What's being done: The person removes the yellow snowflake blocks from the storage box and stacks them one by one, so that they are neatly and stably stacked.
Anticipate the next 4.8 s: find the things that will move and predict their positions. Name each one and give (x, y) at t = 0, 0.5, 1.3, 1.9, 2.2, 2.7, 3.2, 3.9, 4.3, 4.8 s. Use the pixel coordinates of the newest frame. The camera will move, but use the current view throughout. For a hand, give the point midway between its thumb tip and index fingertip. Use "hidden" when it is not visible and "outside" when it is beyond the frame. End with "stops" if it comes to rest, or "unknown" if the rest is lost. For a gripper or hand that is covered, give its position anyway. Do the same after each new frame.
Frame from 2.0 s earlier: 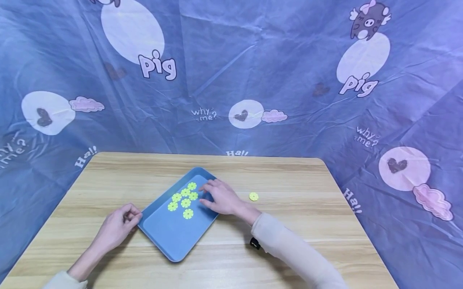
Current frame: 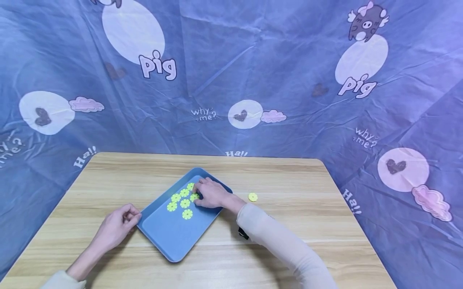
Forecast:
yellow snowflake block: (194, 197) (196, 197) (199, 199) (208, 196) (217, 197) (228, 196) (243, 192) (254, 195) stops
right hand: (196, 199) (198, 200) (202, 199) (213, 196) (222, 197) (235, 196) (249, 193) (260, 195) stops

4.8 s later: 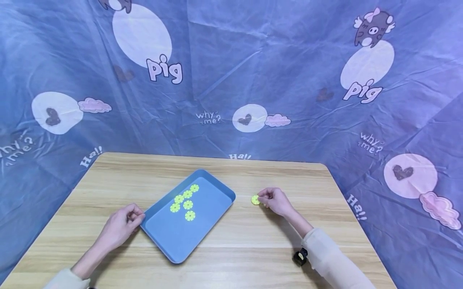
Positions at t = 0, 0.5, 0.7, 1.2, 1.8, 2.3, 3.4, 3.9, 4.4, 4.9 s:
right hand: (263, 200) (263, 200) (263, 200) (262, 200) (259, 195) (244, 191) (206, 189) (198, 188) (196, 185) (196, 184)

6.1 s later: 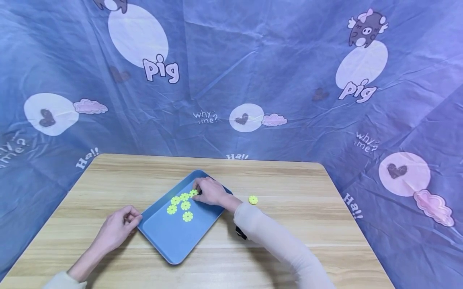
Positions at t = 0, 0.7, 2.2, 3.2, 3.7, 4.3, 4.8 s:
yellow snowflake block: (194, 193) (197, 193) (225, 191) (249, 190) (252, 195) stops
right hand: (195, 195) (199, 193) (230, 192) (256, 190) (259, 195) stops

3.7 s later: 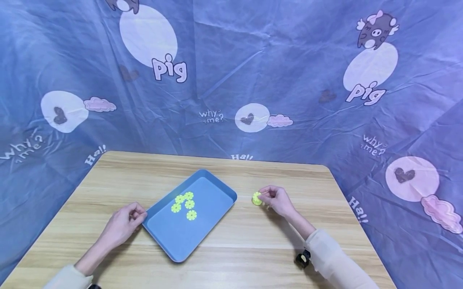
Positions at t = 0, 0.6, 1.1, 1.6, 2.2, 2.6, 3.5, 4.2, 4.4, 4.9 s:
right hand: (264, 197) (265, 199) (264, 201) (264, 202) (263, 199) (258, 194) (223, 201) (199, 211) (197, 213) (193, 216)

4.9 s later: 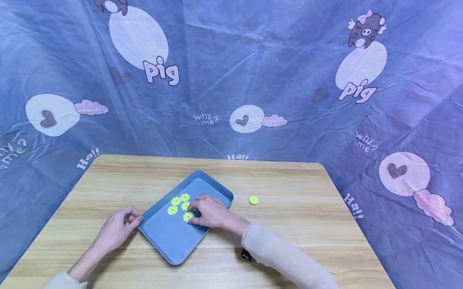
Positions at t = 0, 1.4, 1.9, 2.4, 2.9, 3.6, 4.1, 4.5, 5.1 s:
yellow snowflake block: (187, 217) (192, 218) (198, 214) (211, 203) (232, 199) (253, 195) (254, 197) stops
right hand: (191, 219) (196, 218) (203, 213) (216, 204) (239, 200) (260, 195) (262, 199) stops

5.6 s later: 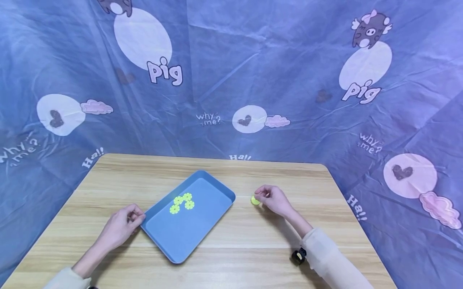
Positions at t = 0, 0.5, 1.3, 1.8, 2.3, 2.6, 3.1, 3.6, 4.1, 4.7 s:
right hand: (260, 198) (242, 193) (210, 197) (197, 203) (191, 205) (192, 206) (193, 207) (193, 210) (196, 207) (202, 205)

